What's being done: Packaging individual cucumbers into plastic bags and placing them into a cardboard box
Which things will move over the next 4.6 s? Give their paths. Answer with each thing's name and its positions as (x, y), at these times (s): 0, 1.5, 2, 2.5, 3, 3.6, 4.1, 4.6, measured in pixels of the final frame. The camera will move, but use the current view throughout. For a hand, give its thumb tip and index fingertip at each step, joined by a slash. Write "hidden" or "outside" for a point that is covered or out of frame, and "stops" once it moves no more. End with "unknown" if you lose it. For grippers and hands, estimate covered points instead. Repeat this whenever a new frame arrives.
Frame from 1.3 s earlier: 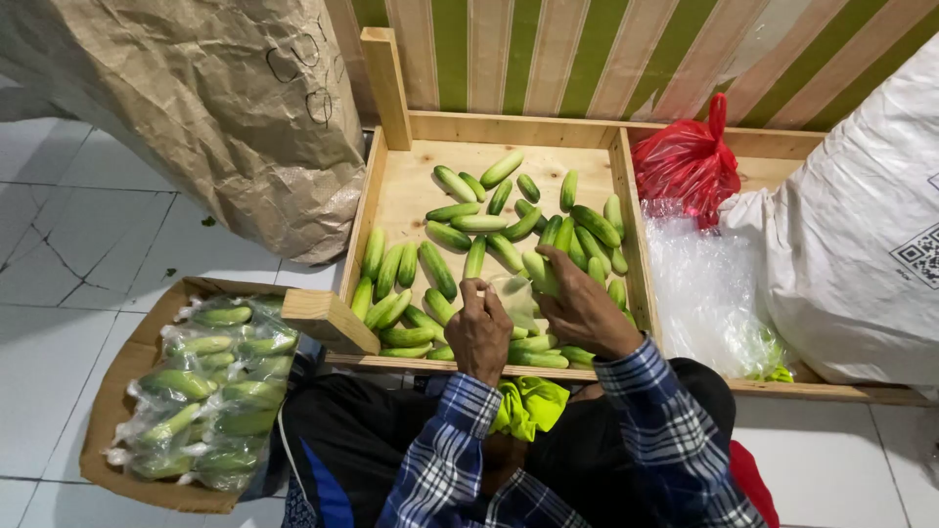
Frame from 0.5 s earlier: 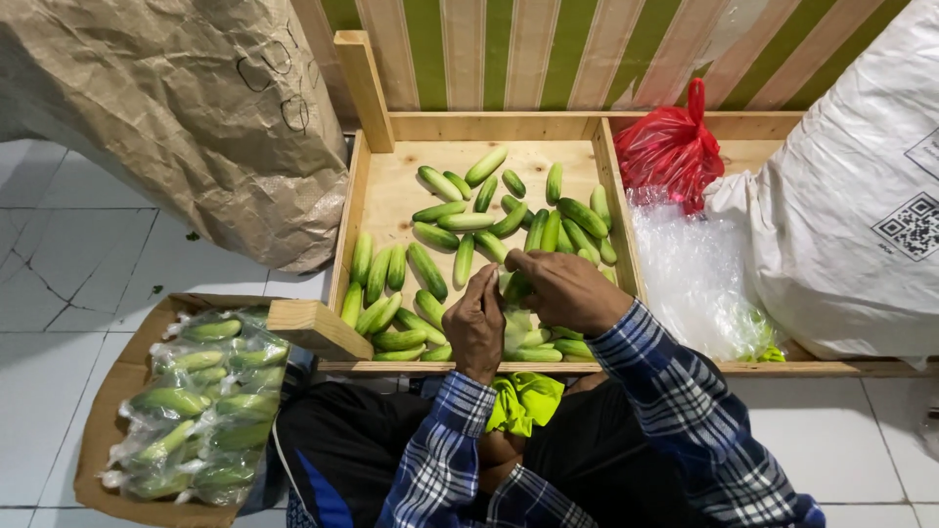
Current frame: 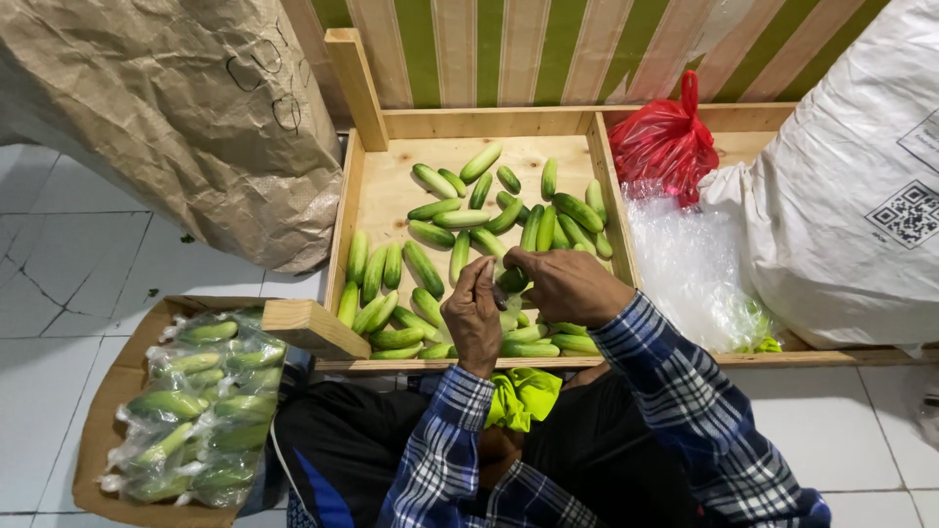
short green cucumber: (512, 280) (508, 320) (506, 317) (515, 322) (513, 330) (504, 321) (497, 323) (511, 323)
left hand: (484, 266)/(493, 261) (510, 280)/(499, 276) (505, 274)/(485, 276) (506, 283)/(483, 283) (521, 290)/(499, 291) (512, 282)/(490, 282) (486, 295)/(467, 294) (496, 290)/(489, 294)
right hand: (531, 297)/(513, 266) (541, 288)/(543, 285) (532, 283)/(523, 280) (538, 287)/(544, 283) (544, 295)/(540, 299) (546, 315)/(553, 234) (527, 284)/(528, 277) (524, 274)/(527, 267)

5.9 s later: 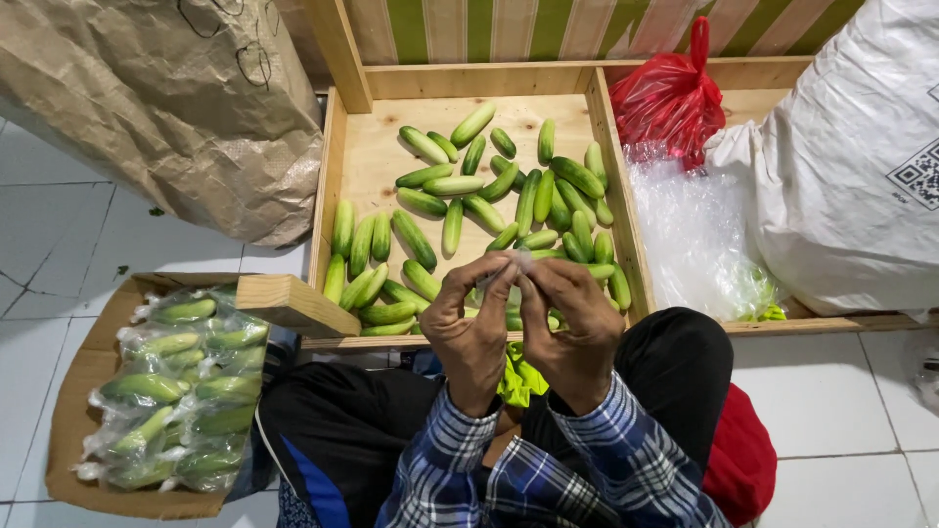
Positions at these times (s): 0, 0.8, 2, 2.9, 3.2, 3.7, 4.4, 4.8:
short green cucumber: (513, 317) (513, 328) (498, 375) (510, 389) (516, 391) (514, 391) (504, 373) (494, 340)
small clear plastic bag: (518, 267) (516, 308) (504, 354) (512, 371) (518, 372) (516, 375) (507, 358) (496, 327)
left hand: (516, 268)/(500, 262) (531, 293)/(524, 276) (548, 318)/(540, 322) (536, 304)/(549, 315) (530, 292)/(537, 313) (538, 291)/(543, 307) (538, 287)/(549, 299) (527, 276)/(540, 282)
right hand: (521, 273)/(520, 265) (534, 282)/(543, 273) (533, 324)/(521, 308) (541, 303)/(534, 285) (540, 296)/(538, 264) (560, 285)/(551, 272) (548, 294)/(551, 278) (520, 275)/(523, 262)

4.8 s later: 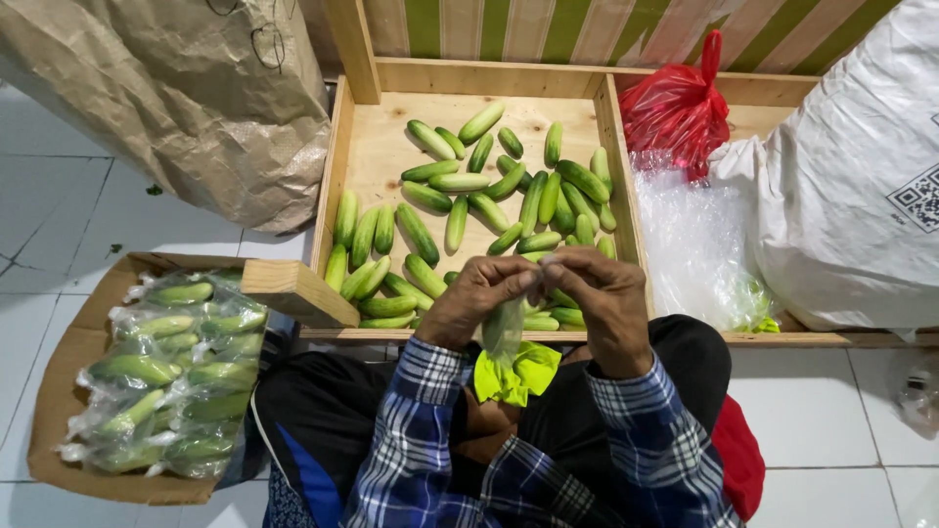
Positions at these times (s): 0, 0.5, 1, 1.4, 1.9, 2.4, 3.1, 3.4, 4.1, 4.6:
short green cucumber: (502, 334) (497, 308) (493, 288) (490, 276) (515, 308) (518, 305) hidden hidden hidden hidden
small clear plastic bag: (505, 321) (513, 259) (511, 297) (493, 289) (514, 302) (511, 293) (497, 288) (500, 288) (511, 297) (516, 286)
left hand: (538, 273)/(550, 279) (503, 265)/(538, 269) (507, 272)/(520, 272) (493, 288)/(489, 293) (495, 278)/(500, 258) (497, 284)/(498, 276) (496, 285)/(493, 279) (495, 292)/(503, 279) (499, 295)/(502, 284) (518, 293)/(512, 277)
right hand: (531, 271)/(535, 258) (524, 261)/(527, 253) (530, 308)/(528, 302) (511, 313)/(507, 309) (514, 275)/(511, 269) (508, 270)/(517, 262) (497, 300)/(497, 274) (509, 290)/(504, 278) (519, 301)/(507, 294) (525, 288)/(515, 284)

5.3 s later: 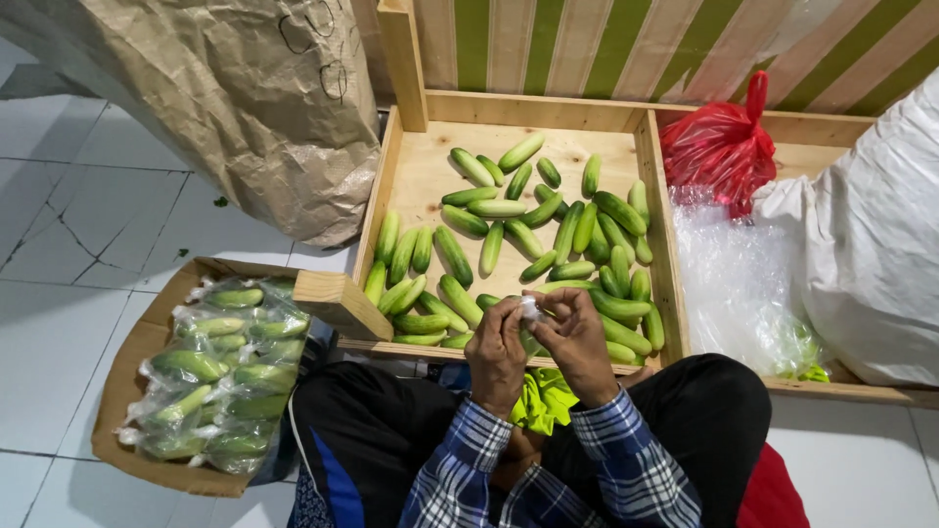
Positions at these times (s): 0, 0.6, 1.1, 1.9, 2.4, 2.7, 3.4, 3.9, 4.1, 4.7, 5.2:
short green cucumber: (528, 334) (521, 333) (513, 320) (345, 348) (264, 347) (267, 339) (256, 324) hidden hidden hidden hidden
small clear plastic bag: (528, 323) (519, 321) (509, 314) (338, 351) (259, 351) (262, 341) (256, 324) hidden hidden hidden hidden
left hand: (517, 305)/(520, 304) (496, 301)/(501, 305) (464, 289)/(466, 290) (303, 363)/(286, 361) (217, 361)/(203, 364) (219, 350)/(203, 349) (251, 335)/(220, 301) (240, 336)/(221, 311) (232, 333)/(222, 314) (315, 345)/(317, 342) (475, 302)/(477, 298)
right hand: (528, 325)/(547, 296) (523, 318)/(539, 288) (535, 300)/(505, 296) (363, 366)/(357, 325) (289, 360)/(294, 350) (283, 350)/(289, 336) (270, 333)/(261, 303) (281, 332)/(277, 307) (287, 328)/(283, 305) (340, 354)/(336, 354) (502, 299)/(491, 286)

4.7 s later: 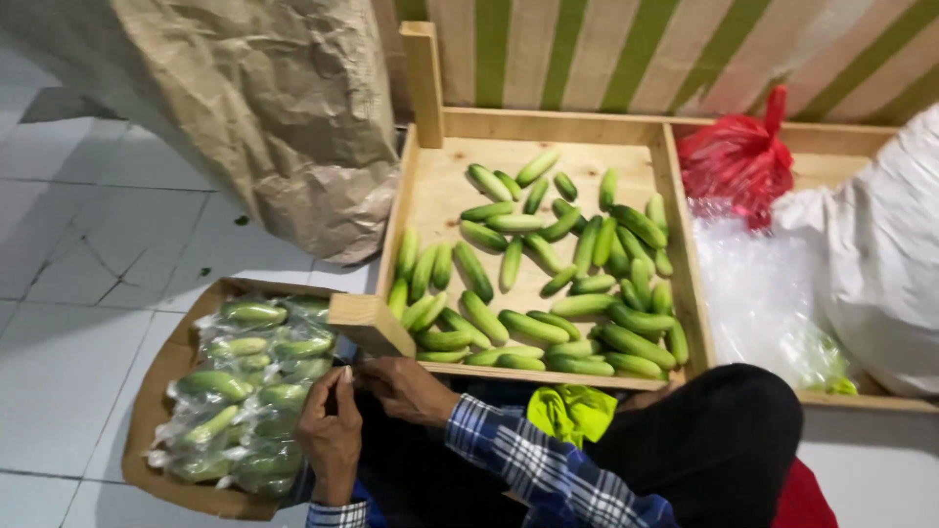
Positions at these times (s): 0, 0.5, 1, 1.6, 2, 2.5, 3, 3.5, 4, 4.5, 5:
long pale green cucumber: (511, 265) (511, 265) (511, 265) (511, 265) (511, 265) (512, 269) (527, 309) (505, 297) (511, 317) (536, 345) (562, 369)
neon yellow cloth: (569, 414) (569, 414) (569, 414) (569, 414) (569, 414) (569, 414) (569, 414) (569, 414) (541, 413) (574, 360) (594, 344)
left hand: (343, 375)/(343, 372) (503, 327)/(505, 323) (505, 314)/(513, 303) (500, 313)/(505, 294) (503, 324)/(505, 291) (510, 328)/(512, 287) (520, 333)/(527, 294) (516, 305)/(502, 287) (501, 313)/(502, 302) (518, 332)/(523, 304) (555, 349)/(553, 319)
right hand: (367, 383)/(363, 383) (529, 322)/(517, 309) (567, 307)/(562, 296) (522, 306)/(519, 292) (507, 297)/(503, 262) (511, 298)/(503, 284) (529, 317)/(528, 301) (548, 381)/(554, 372) (548, 413)/(544, 404) (578, 386)/(592, 356) (588, 343)/(589, 321)

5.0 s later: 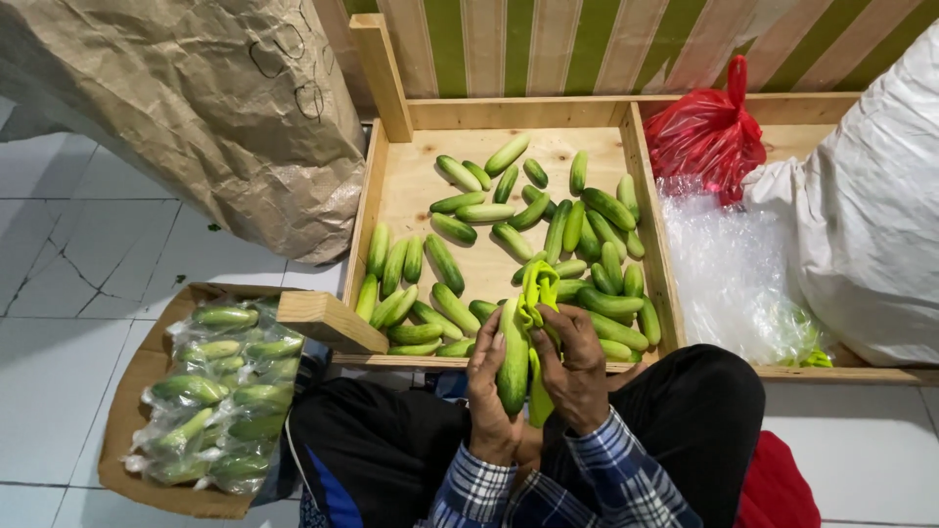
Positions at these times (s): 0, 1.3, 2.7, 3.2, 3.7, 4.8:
long pale green cucumber: (512, 356) (514, 348) (512, 358) (511, 333) (517, 334) (521, 358)
neon yellow cloth: (538, 330) (507, 367) (520, 400) (521, 361) (521, 352) (537, 324)
left hand: (503, 338)/(505, 307) (483, 339)/(503, 313) (495, 338)/(503, 315) (493, 313)/(501, 299) (498, 318)/(514, 302) (507, 326)/(513, 312)
right hand: (539, 330)/(539, 308) (531, 407)/(521, 379) (536, 439)/(528, 413) (533, 401)/(527, 378) (522, 401)/(533, 366) (547, 362)/(551, 335)

